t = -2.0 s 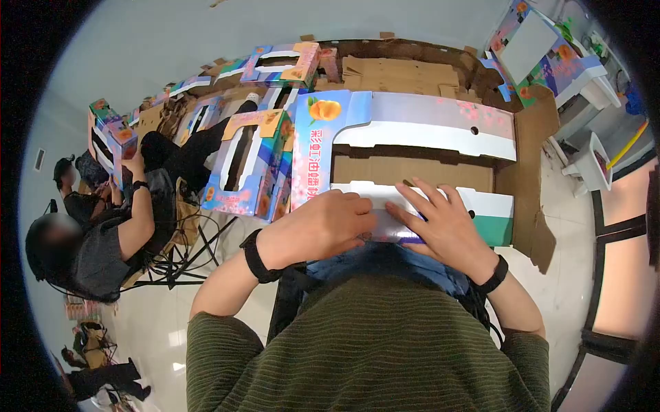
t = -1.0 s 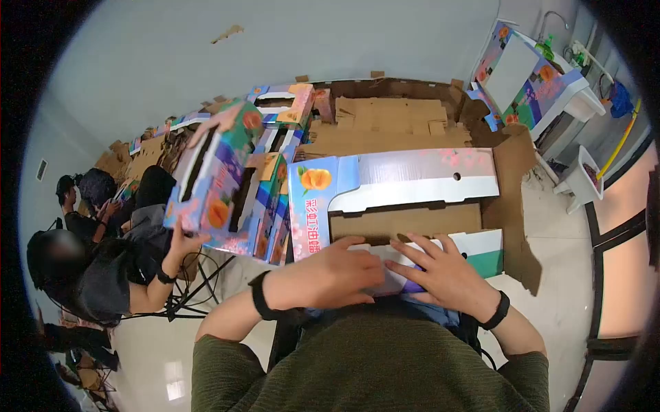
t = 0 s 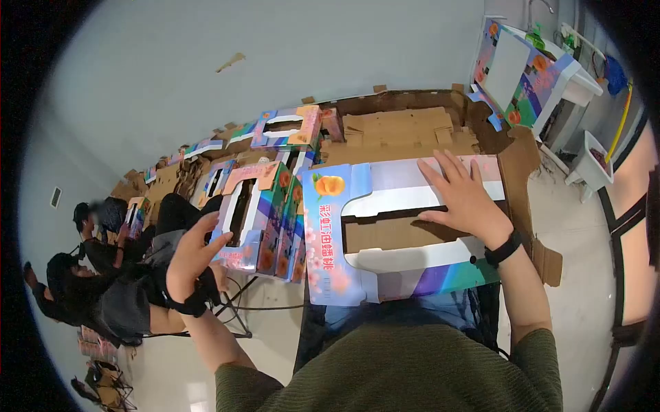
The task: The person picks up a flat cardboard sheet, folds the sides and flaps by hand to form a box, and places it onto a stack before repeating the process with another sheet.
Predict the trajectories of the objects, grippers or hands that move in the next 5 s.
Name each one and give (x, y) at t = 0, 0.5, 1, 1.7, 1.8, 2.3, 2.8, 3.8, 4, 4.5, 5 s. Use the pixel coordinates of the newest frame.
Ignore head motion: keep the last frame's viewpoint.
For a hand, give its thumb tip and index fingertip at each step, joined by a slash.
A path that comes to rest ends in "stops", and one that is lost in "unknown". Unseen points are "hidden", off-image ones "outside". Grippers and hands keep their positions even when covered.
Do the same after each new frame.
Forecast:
colorful peach-print cardboard box: (410, 229) (405, 234) (412, 238) (411, 238) (410, 240) (408, 236) (410, 236) (414, 236) (413, 237) (410, 208) (406, 195)
left hand: (226, 241)/(217, 217) (199, 234)/(190, 208) (359, 218)/(357, 174) (347, 217)/(339, 176) (347, 220)/(340, 177) (379, 306)/(384, 284) (376, 314)/(378, 301) (375, 307)/(369, 302) (372, 328)/(364, 325) (267, 277)/(269, 267) (235, 255)/(240, 249)
right hand: (425, 214)/(424, 162) (428, 214)/(426, 162) (413, 225)/(413, 171) (388, 226)/(385, 170) (394, 229)/(386, 172) (413, 293)/(403, 253) (408, 292)/(401, 250) (400, 303)/(386, 264) (403, 296)/(386, 261) (458, 268)/(449, 203) (500, 264)/(492, 252)

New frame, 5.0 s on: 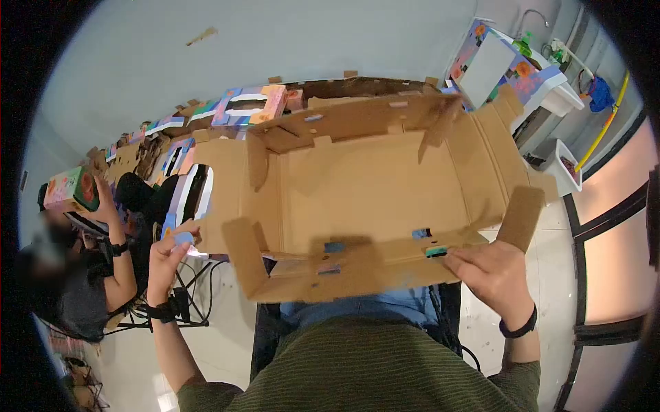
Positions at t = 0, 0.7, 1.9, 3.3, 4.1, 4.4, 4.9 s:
colorful peach-print cardboard box: (366, 194) (352, 192) (360, 180) (354, 186) (355, 106) (372, 62) (366, 131)
left hand: (188, 248)/(193, 241) (187, 239)/(188, 229) (325, 122)/(323, 92) (265, 305)/(280, 282) (231, 95)/(254, 58) (266, 65)/(283, 39) (307, 160)/(312, 150)
right hand: (461, 271)/(453, 260) (445, 261)/(438, 239) (426, 275)/(435, 243) (456, 315)/(455, 273) (519, 114)/(506, 90) (514, 99)/(500, 72) (433, 173)/(423, 163)

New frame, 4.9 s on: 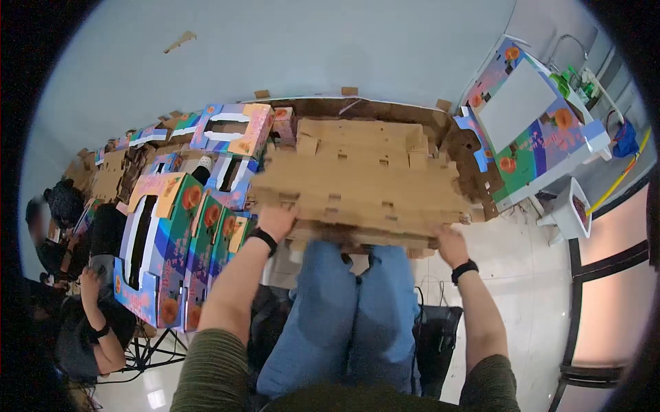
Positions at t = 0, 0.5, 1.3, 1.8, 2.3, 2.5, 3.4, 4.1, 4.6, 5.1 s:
colorful peach-print cardboard box: (363, 183) (359, 183) (347, 184) (330, 194) stops
colorful peach-print cardboard box: (155, 245) (155, 245) (155, 245) (155, 245) (157, 243) (157, 239) (170, 215) (344, 306) (336, 316) (344, 305)
left hand: (286, 223)/(293, 207) (298, 231)/(298, 223) (293, 222)/(289, 207) (153, 246)/(134, 232) (128, 300)/(139, 293) (130, 296)/(139, 288) (130, 298)/(142, 283) (226, 325)/(238, 307) (371, 406)/(372, 385) (379, 381)/(377, 356)
right hand: (439, 242)/(428, 226) (428, 247)/(420, 230) (427, 250)/(424, 228) (458, 254)/(464, 223) (453, 282)/(465, 250) (447, 288)/(459, 255) (449, 315)/(464, 284) (409, 387)/(403, 373) (392, 398)/(390, 388) (394, 401)/(408, 393)

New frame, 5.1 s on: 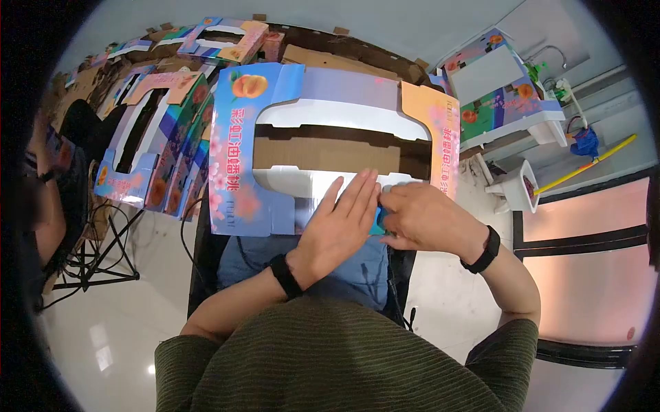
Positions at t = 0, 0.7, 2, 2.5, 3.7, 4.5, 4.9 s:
left hand: (364, 233)/(371, 186) (357, 226)/(369, 192) (370, 231)/(374, 183) (336, 273)/(358, 250) (179, 247)/(179, 229) (169, 185)/(166, 180) (187, 206)/(185, 188)
right hand: (389, 242)/(403, 229) (407, 126)/(418, 87) (538, 157)/(539, 131) (356, 212)/(347, 185) (308, 237)/(300, 187) (366, 259)/(378, 235) (361, 311)/(356, 281)

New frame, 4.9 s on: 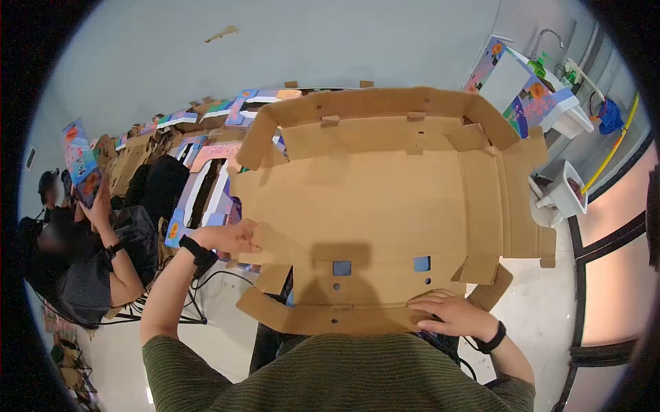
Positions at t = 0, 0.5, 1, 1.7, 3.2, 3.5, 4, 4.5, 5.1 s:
colorful peach-print cardboard box: (376, 208) (376, 200) (379, 204) (377, 205) (393, 97) (378, 144) (380, 148) (377, 149) (369, 150)
left hand: (260, 253)/(257, 239) (278, 202)/(283, 170) (309, 181)/(297, 143) (278, 336)/(297, 291) (300, 102)/(318, 82) (316, 163)/(323, 156) (314, 185)/(318, 169) (327, 194)/(322, 173) (289, 126)/(280, 118)
right hand: (417, 331)/(412, 306) (482, 267)/(487, 237) (469, 287)/(480, 247) (465, 328)/(462, 297) (475, 139)/(463, 119) (436, 187)/(426, 175) (431, 197)/(423, 178) (432, 196)/(426, 179) (440, 173)/(442, 147)

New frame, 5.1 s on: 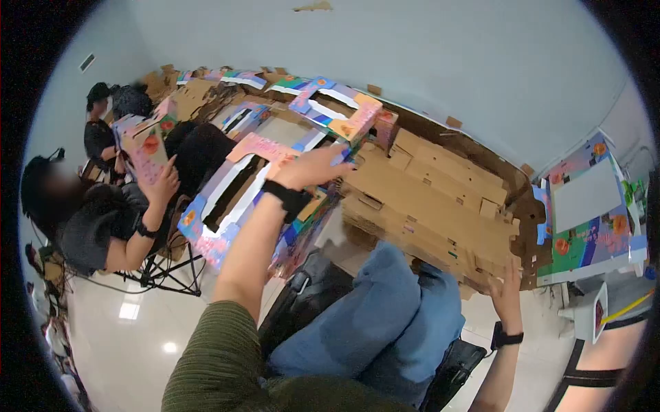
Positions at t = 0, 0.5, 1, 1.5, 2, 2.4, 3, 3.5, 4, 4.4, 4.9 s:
colorful peach-print cardboard box: (237, 198) (237, 198) (242, 199) (235, 192) (347, 238) (392, 316) (389, 317) (386, 316) (398, 307) (402, 290) (406, 314)
left hand: (350, 167)/(343, 148) (189, 251)/(204, 258) (208, 236)/(223, 237) (208, 231)/(219, 230) (221, 271)/(239, 258) (277, 288)/(286, 275) (391, 388)/(403, 357) (394, 383)/(403, 349) (385, 387)/(398, 355) (391, 382)/(405, 352) (407, 390)/(423, 367)
right hand: (490, 283)/(508, 257) (488, 320)/(506, 294) (477, 336)/(499, 312) (470, 346)/(494, 323) (459, 378)/(493, 361) (411, 404)/(438, 374) (399, 402)/(416, 375) (419, 409)/(440, 411) (535, 404)/(528, 382) (533, 381)/(525, 374) outside

